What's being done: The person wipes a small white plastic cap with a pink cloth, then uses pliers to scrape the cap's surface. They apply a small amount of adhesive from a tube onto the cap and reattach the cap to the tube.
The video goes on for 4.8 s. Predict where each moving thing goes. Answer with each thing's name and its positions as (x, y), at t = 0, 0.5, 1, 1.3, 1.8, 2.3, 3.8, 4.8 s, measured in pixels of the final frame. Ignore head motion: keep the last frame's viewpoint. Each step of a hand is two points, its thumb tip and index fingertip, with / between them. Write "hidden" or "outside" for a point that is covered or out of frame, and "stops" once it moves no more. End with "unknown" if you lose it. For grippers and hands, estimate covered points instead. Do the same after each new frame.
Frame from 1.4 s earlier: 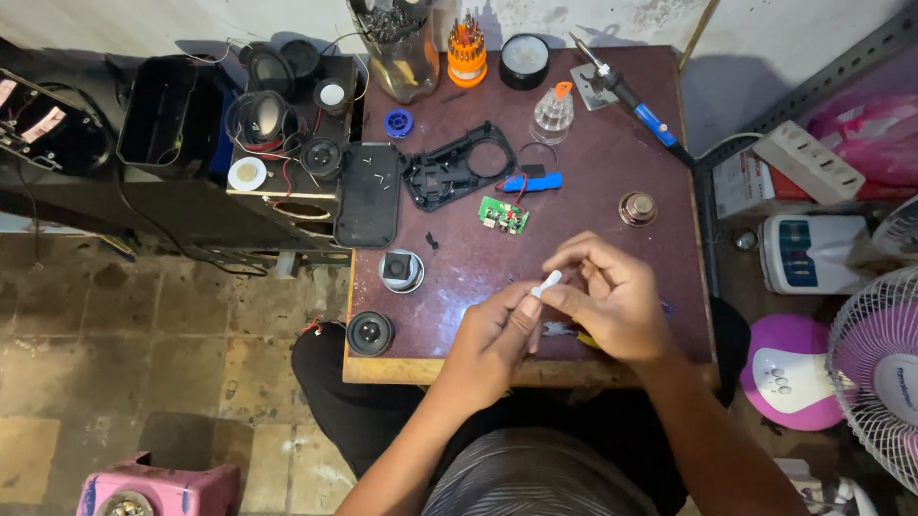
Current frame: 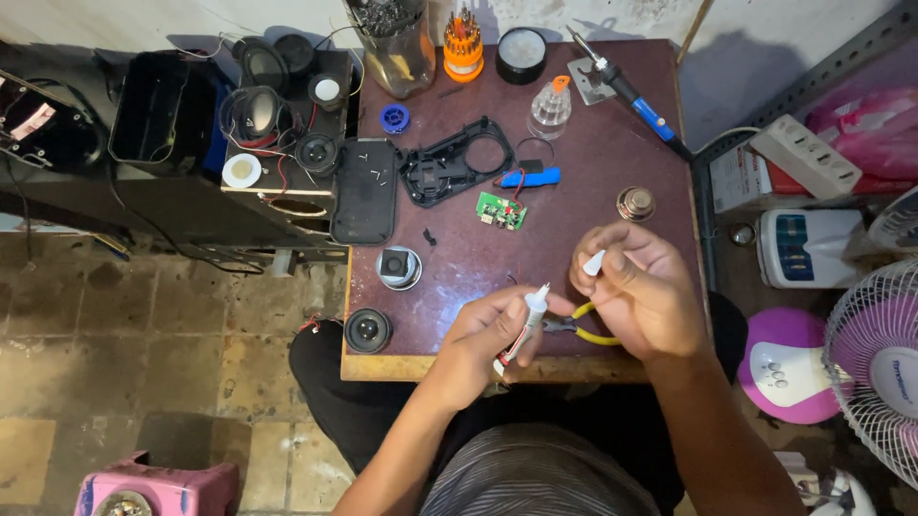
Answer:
white adhesive tube: (522, 327) (513, 322) (501, 319) (534, 322) (539, 332) (542, 334) (546, 337) (528, 312)
small white plastic cap: (594, 264) (592, 273) (595, 286) (596, 307) (604, 319) (605, 322) (607, 328) (585, 311)
left hand: (522, 299)/(563, 305) (504, 294)/(559, 319) (556, 328)/(547, 291) (594, 328)/(580, 300) (604, 337)/(589, 318) (605, 341)/(592, 315) (613, 342)/(594, 322) (591, 321)/(583, 298)
right hand: (604, 257)/(587, 250) (606, 259)/(589, 257) (603, 261)/(583, 272) (607, 284)/(588, 291) (613, 304)/(594, 305) (620, 307)/(603, 307) (616, 309)/(600, 311) (601, 308)/(591, 308)

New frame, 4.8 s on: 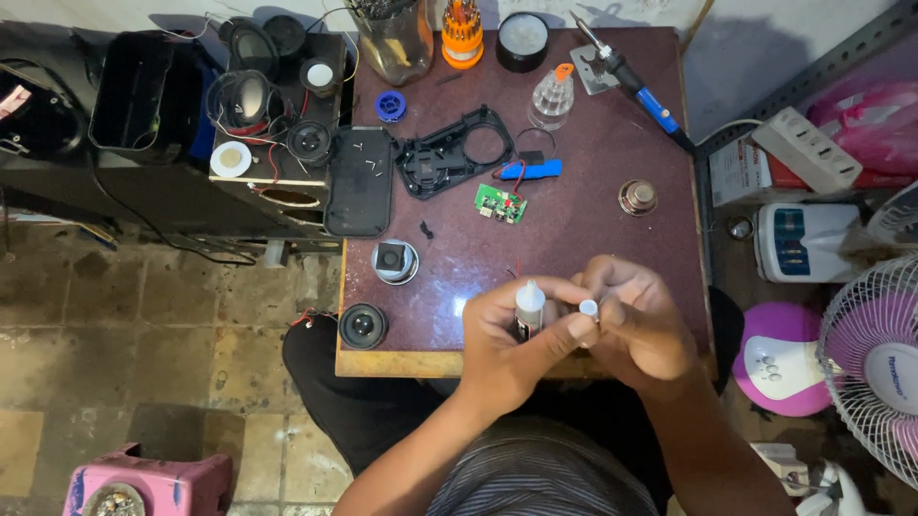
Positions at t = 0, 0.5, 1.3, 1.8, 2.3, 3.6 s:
white adhesive tube: (529, 310) (549, 313) (555, 325) (535, 306) (532, 298) (539, 318)
small white plastic cap: (588, 310) (597, 349) (608, 354) (592, 326) (594, 304) (564, 300)
left hand: (594, 320)/(586, 295) (592, 347)/(601, 328) (610, 353)/(609, 340) (591, 326)/(593, 320) (584, 315)/(584, 295) (579, 323)/(560, 323)
right hand: (605, 307)/(593, 305) (599, 286)/(589, 272) (592, 273)/(581, 282) (613, 306)/(611, 288) (594, 309)/(589, 294) (568, 277)/(578, 304)

